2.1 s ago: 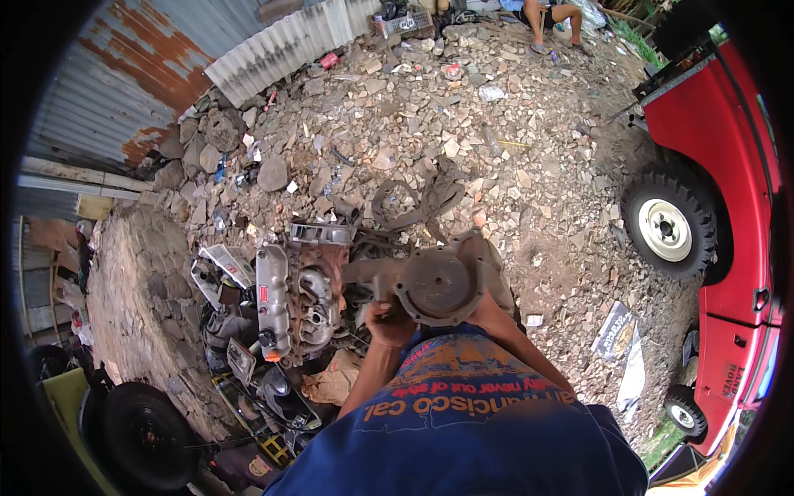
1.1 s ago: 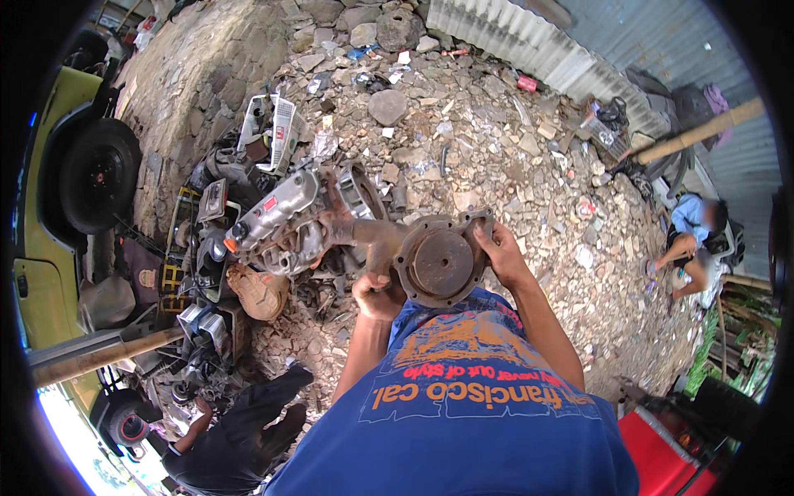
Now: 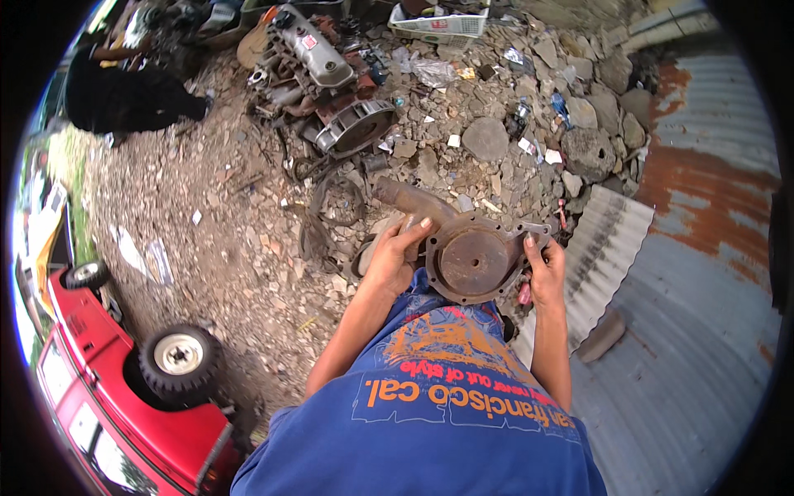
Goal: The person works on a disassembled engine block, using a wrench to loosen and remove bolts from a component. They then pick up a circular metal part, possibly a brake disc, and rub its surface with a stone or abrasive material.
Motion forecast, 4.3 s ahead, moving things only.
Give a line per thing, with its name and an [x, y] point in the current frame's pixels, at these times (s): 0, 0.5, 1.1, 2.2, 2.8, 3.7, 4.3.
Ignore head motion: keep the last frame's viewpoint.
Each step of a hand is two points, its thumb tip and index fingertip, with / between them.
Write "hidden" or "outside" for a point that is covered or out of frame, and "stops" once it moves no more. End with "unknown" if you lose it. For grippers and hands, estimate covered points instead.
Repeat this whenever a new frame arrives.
rusty metal water pump housing: [469, 254] [486, 185] [505, 176] [435, 131] stops
left hand: [424, 219]/[426, 213] [451, 166]/[447, 169] [463, 168]/[466, 173] [451, 165]/[450, 168] [443, 182]/[442, 181] [402, 294]/[394, 287] [319, 311]/[317, 303]
right hand: [525, 239]/[520, 236] [516, 178]/[521, 169] [517, 178]/[523, 173] [459, 147]/[458, 146] [489, 157]/[488, 152] [425, 231]/[419, 219] [336, 221]/[336, 210]

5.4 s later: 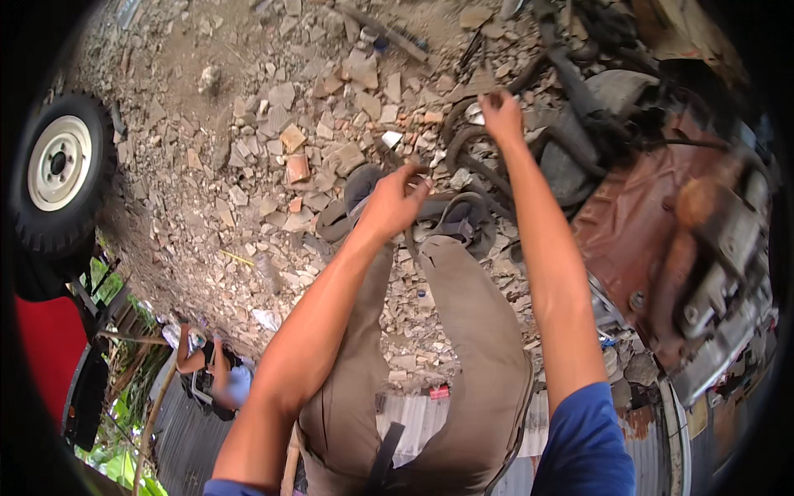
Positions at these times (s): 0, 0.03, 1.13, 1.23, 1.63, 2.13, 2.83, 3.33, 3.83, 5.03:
bunch of long dark bolts: [470, 52] [470, 52] [480, 41] [485, 43] [479, 127] outside outside outside outside outside
left hand: [424, 178]/[418, 168] [425, 182]/[419, 170] [403, 172]/[394, 145] [407, 173]/[398, 147] [418, 198]/[405, 178] [470, 465]/[505, 414] outside outside outside outside
right hand: [477, 95]/[489, 93] [475, 88]/[488, 86] [474, 46]/[491, 52] [478, 49]/[493, 53] [490, 130]/[474, 141] [468, 444]/[435, 428] outside outside outside [623, 492]/[625, 484]

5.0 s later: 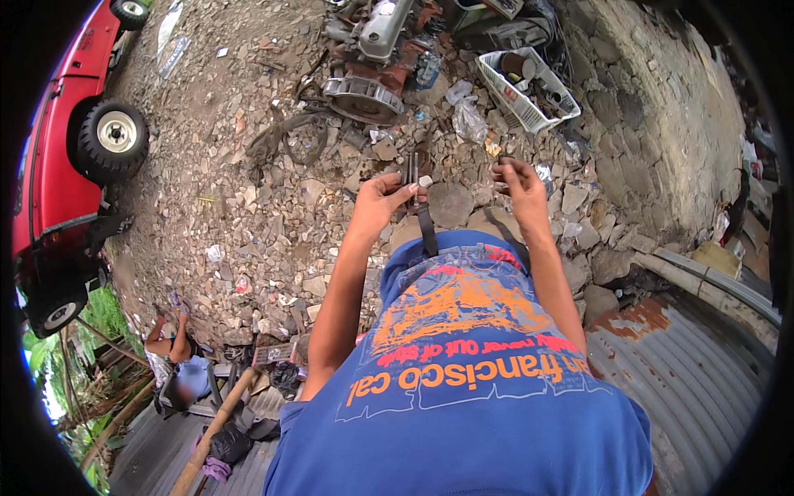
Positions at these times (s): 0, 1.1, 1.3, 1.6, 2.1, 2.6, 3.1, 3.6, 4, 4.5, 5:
bunch of long dark bolts: [412, 174] [413, 177] [419, 154] [396, 155] [365, 157] [366, 159] [381, 163] stops
left hand: [415, 186]/[419, 185] [425, 184]/[422, 181] [432, 171]/[431, 169] [402, 168]/[404, 166] [363, 166]/[361, 164] [351, 167]/[347, 166] [354, 163]/[350, 163] [370, 164]/[367, 166] [414, 158]/[406, 157] [433, 169]/[413, 154] [407, 166]/[405, 158]
right hand: [504, 168]/[500, 165] [428, 147]/[417, 139] [426, 147]/[418, 148] [405, 151]/[403, 151] [373, 154]/[372, 152] [372, 152]/[368, 149] [405, 146]/[399, 143] [418, 141]/[417, 138] [427, 137]/[418, 135] [438, 144]/[427, 140] [419, 149]/[427, 140]

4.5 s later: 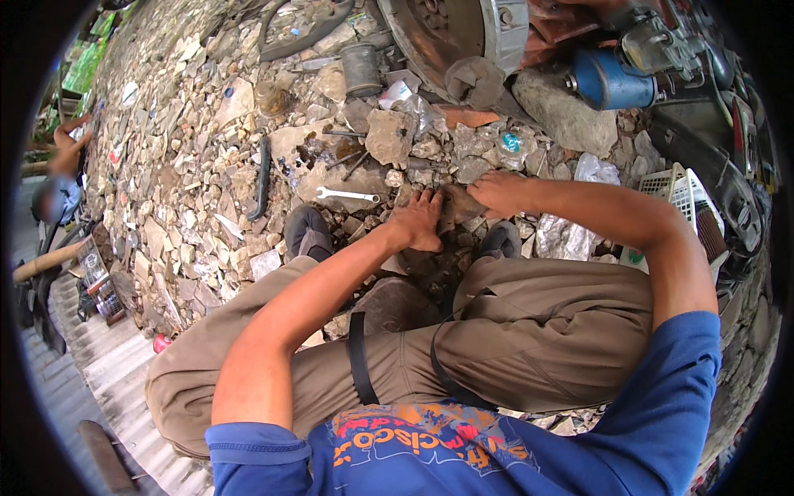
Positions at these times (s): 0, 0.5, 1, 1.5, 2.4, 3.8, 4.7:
rusty metal water pump housing: [444, 213] [420, 212] [431, 201] [431, 201] [431, 201] [431, 201] [438, 205]
small piece of brown sandpaper: hidden hidden hidden hidden [536, 202] [549, 168] [547, 216]
left hand: [437, 251]/[432, 191] [398, 202]/[410, 185] [391, 166]/[399, 155] [310, 125]/[320, 117] [455, 163]/[459, 159] [504, 184]/[494, 168] [431, 222]/[446, 189]
right hand: [488, 217]/[477, 192] [449, 194]/[481, 194] [480, 155]/[493, 154] [459, 166]/[461, 157] [549, 195]/[555, 190] [570, 154]/[561, 154] [544, 186]/[542, 194]

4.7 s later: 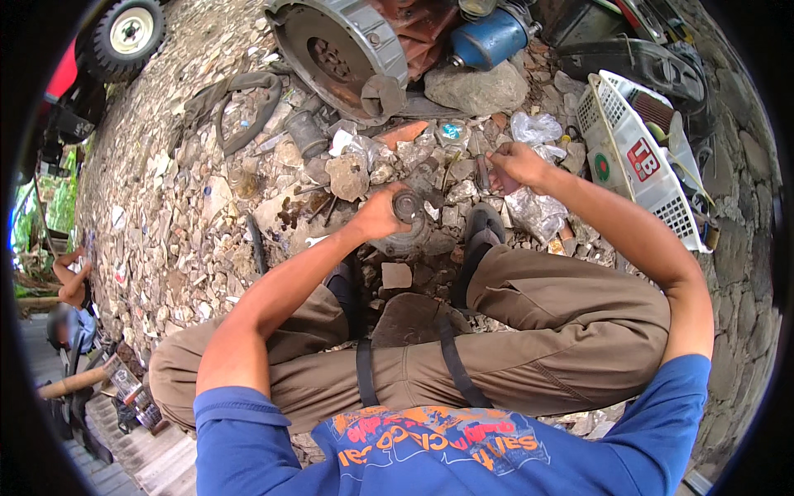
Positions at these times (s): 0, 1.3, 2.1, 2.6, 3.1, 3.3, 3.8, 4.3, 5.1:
rusty metal water pump housing: [409, 213] [415, 274] [406, 261] [422, 253] [407, 294] [410, 331] [406, 314] [418, 225] [432, 259]
small piece of brown sandpaper: [501, 177] [511, 187] [468, 209] [478, 199] [549, 124] [569, 125] [486, 76] [501, 149] [448, 212]
left hand: [408, 227]/[409, 196] [430, 284]/[430, 244] [410, 283]/[417, 254] [434, 288]/[432, 243] [432, 342]/[403, 270] [430, 379]/[406, 306] [440, 355]/[413, 282] [442, 255]/[428, 200] [441, 289]/[451, 255]
right hand: [485, 153]/[489, 163] [510, 194]/[509, 180] [470, 220]/[464, 205] [480, 203]/[476, 191] [545, 133]/[549, 119] [560, 127]/[569, 113] [514, 92]/[495, 70] [512, 165]/[502, 147] [466, 240]/[448, 218]

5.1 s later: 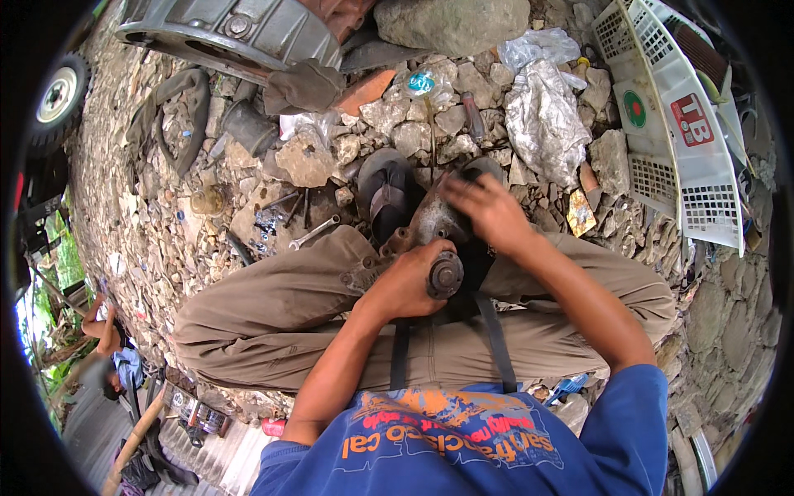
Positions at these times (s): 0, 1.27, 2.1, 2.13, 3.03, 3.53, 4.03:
rusty metal water pump housing: [432, 254] [429, 261] [431, 251] [432, 251] [432, 258] [430, 258] [420, 270]
small piece of brown sandpaper: [444, 184] [421, 206] [439, 180] [438, 180] [420, 205] [418, 206] [485, 130]
right hand: [471, 220]/[445, 199] [459, 222]/[424, 205] [462, 212]/[432, 194] [463, 210]/[434, 191] [456, 215]/[430, 196] [455, 215]/[423, 206] [501, 145]/[480, 125]

